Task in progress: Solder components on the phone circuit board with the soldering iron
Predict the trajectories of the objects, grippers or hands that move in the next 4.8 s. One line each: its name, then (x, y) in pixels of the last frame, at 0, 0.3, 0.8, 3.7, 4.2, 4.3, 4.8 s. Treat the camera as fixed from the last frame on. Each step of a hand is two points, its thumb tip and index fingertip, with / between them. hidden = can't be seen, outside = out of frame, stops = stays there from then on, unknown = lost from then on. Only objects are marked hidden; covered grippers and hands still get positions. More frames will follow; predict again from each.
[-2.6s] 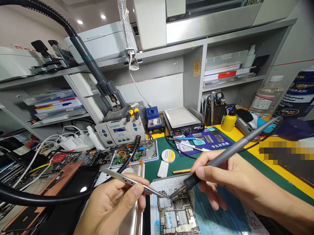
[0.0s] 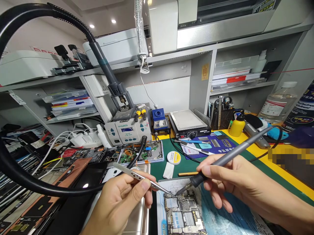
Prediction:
grey soldering iron: (225, 159) (225, 159) (225, 159) (238, 159) (240, 159) (239, 159) (238, 158)
metal tweezers: (144, 180) (144, 179) (144, 179) hidden hidden (147, 183) (150, 183)
right hand: (197, 166)/(199, 174) (199, 165)/(200, 173) (200, 165)/(200, 174) (202, 172)/(209, 181) (203, 171)/(209, 181) (204, 171)/(210, 180) (205, 167)/(209, 176)

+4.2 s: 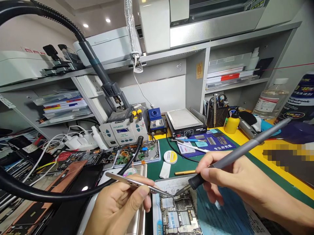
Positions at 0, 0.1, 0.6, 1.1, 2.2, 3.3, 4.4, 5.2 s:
grey soldering iron: (232, 157) (231, 157) (228, 155) (228, 156) (228, 155) (156, 104) (154, 113) (154, 113)
metal tweezers: hidden (141, 184) (144, 184) (144, 184) (140, 183) (100, 161) hidden (188, 148)
right hand: (197, 170)/(203, 179) (198, 169)/(204, 178) (198, 165)/(203, 175) (197, 166)/(204, 176) (199, 164)/(204, 174) (144, 108)/(147, 107) (141, 150)/(140, 186) (178, 142)/(183, 157)

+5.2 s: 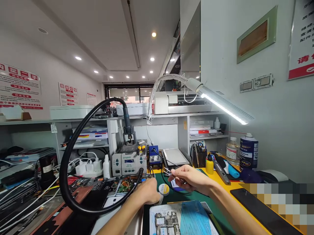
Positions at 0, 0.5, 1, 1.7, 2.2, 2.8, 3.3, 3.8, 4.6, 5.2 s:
metal tweezers: (175, 175) (170, 184) (166, 189) (168, 194) (165, 195) (163, 198) (163, 196) (167, 205) (185, 187) (177, 195)
small white cleaning cloth: (160, 198) (156, 185) (155, 184) (157, 190) (156, 197) (151, 198) (151, 194) (161, 203) (136, 188) (144, 200)
left hand: (161, 193)/(158, 188) (153, 180)/(151, 188) (157, 182)/(153, 191) (157, 178)/(156, 192) (156, 179)/(159, 196) (160, 200)/(159, 199) (154, 195)/(157, 194) (159, 199)/(159, 206) (137, 188)/(140, 198) (148, 190)/(154, 185)
right hand: (169, 170)/(172, 181) (167, 183)/(167, 190) (166, 190)/(165, 198) (164, 189)/(167, 203) (164, 193)/(163, 204) (167, 196)/(163, 200) (163, 193)/(169, 206) (167, 205)/(170, 213) (182, 187)/(191, 201) (173, 191)/(176, 212)

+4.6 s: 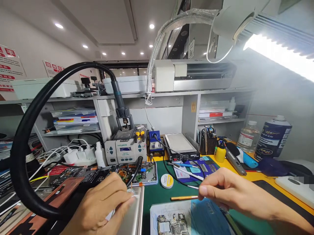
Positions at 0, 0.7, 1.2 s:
metal tweezers: (200, 189) (189, 203) (166, 194)
small white cleaning cloth: (130, 192) (141, 213) (144, 219)
left hand: (131, 192)/(135, 206) (147, 198)/(155, 186) (150, 217)/(160, 203)
right hand: (198, 192)/(208, 209) (184, 201)/(188, 225) (152, 211)/(159, 207)

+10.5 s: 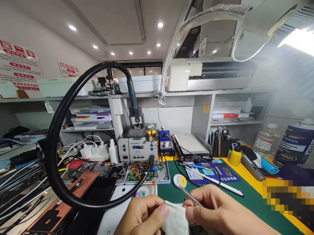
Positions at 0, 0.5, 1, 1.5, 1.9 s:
metal tweezers: (192, 198) (202, 173) (200, 171) (201, 161) (203, 161)
small white cleaning cloth: (175, 220) (159, 191) (173, 198) stops
right hand: (182, 210)/(192, 217) (193, 171)/(208, 187) (197, 172)/(198, 185) (202, 165)/(199, 173) (204, 164)/(199, 170)

